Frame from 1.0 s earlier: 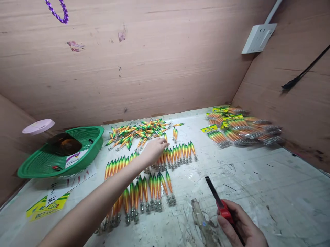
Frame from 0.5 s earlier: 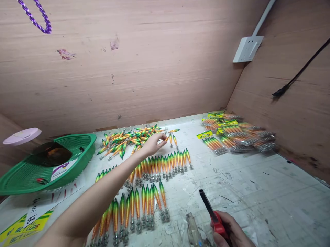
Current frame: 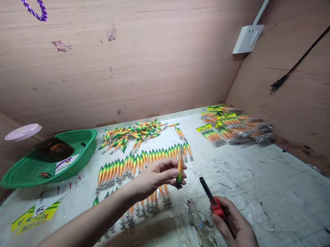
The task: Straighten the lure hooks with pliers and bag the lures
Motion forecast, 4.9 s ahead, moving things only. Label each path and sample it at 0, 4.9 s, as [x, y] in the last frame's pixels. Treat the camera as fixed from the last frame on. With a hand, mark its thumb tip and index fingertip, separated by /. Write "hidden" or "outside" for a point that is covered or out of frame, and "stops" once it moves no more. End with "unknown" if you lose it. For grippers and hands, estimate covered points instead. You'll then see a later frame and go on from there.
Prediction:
green and orange squid lure: [180, 170] [174, 142]
green and orange squid lure: [179, 133] [179, 140]
left hand: [182, 172]/[183, 172] [180, 137]/[180, 144]

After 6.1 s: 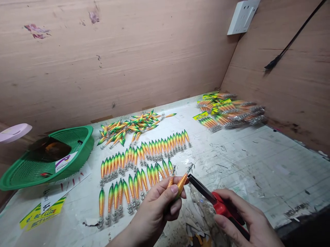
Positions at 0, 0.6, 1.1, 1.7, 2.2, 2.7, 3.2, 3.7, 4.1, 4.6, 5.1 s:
red-handled pliers: [218, 203] [218, 205] [218, 204] [218, 204] [217, 203] [217, 203] [216, 200] [217, 202] [219, 204] [220, 205] [218, 193]
green and orange squid lure: [170, 184] [166, 189] [165, 191] [165, 194] [166, 194] [165, 195] [163, 194] [163, 195] [165, 195] [166, 193] [155, 176]
green and orange squid lure: [181, 185] [178, 185] [178, 185] [178, 187] [178, 186] [178, 185] [176, 184] [176, 185] [178, 184] [180, 185] [164, 173]
left hand: [180, 185]/[184, 186] [177, 188]/[183, 183] [177, 188]/[181, 182] [174, 196]/[175, 182] [173, 194]/[176, 182] [176, 191]/[182, 182] [171, 191]/[176, 181] [170, 194]/[174, 180] [173, 192]/[187, 181] [176, 192]/[188, 186] [167, 177]/[171, 174]
right hand: [213, 213]/[212, 201] [214, 213]/[214, 206] [214, 212]/[218, 210] [215, 215]/[214, 208] [215, 212]/[215, 208] [213, 212]/[214, 212] [212, 209]/[216, 209] [213, 210]/[216, 207] [215, 213]/[217, 210] [215, 213]/[212, 201] [215, 196]/[214, 201]

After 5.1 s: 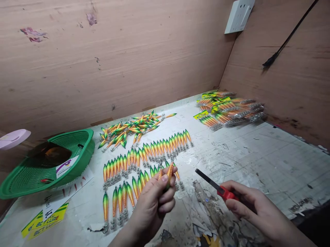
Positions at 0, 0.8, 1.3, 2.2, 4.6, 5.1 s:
red-handled pliers: [223, 192] [227, 196] [234, 193] [249, 189] hidden hidden
green and orange squid lure: [160, 178] [171, 191] [161, 166] [184, 169] [176, 168] [176, 168]
green and orange squid lure: [169, 174] [179, 182] [165, 163] [188, 169] [180, 166] [180, 166]
left hand: [173, 178]/[176, 175] [174, 186]/[181, 191] [170, 168]/[174, 158] [185, 162]/[189, 167] [145, 113]/[144, 112] [147, 121]/[148, 120]
right hand: [221, 195]/[220, 200] [225, 202]/[225, 192] [229, 200]/[230, 190] [242, 193]/[243, 183] unknown

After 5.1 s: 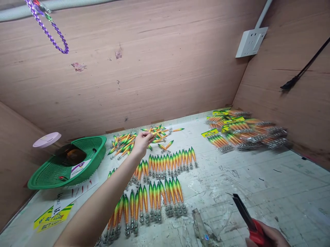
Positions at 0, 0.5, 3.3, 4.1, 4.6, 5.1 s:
red-handled pliers: hidden [235, 241] hidden hidden outside outside
green and orange squid lure: [150, 133] [191, 201] [190, 185] stops
pair of green and orange squid lures: [166, 146] [166, 146] [171, 148] [171, 194] [160, 229] [161, 224]
left hand: [153, 135]/[154, 134] [190, 206]/[188, 192] [175, 149]/[172, 148] [180, 195]/[178, 198] [171, 219]/[174, 226] [171, 218]/[179, 225]

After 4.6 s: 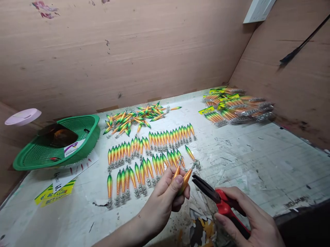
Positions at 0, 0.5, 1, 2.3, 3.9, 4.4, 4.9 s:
red-handled pliers: [221, 202] [220, 196] [219, 196] [221, 200] [212, 200] [210, 199] [209, 197]
left hand: [184, 174]/[184, 181] [183, 174]/[188, 180] [184, 175]/[182, 176] [180, 185]/[182, 187] [185, 179]/[186, 171] unknown
right hand: [219, 208]/[217, 195] [218, 202]/[218, 191] [217, 205]/[217, 192] [217, 211]/[216, 205] [210, 209]/[210, 206] [208, 208]/[210, 203] [207, 206]/[210, 202]

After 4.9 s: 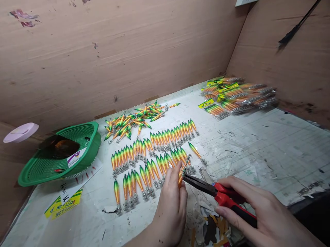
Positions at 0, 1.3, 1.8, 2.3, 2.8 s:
red-handled pliers: [219, 194] [221, 195] [222, 195] [236, 184] [252, 165]
pair of green and orange squid lures: [182, 174] [185, 177] [187, 179] [175, 168] [190, 147]
left hand: [181, 182]/[180, 163] [184, 185]/[188, 172] [187, 185]/[197, 178] [180, 181]/[187, 169] [188, 149]/[193, 151]
right hand: [218, 204]/[221, 199] [218, 205]/[220, 203] [220, 205]/[223, 204] [231, 193]/[229, 183] [248, 168]/[248, 163]

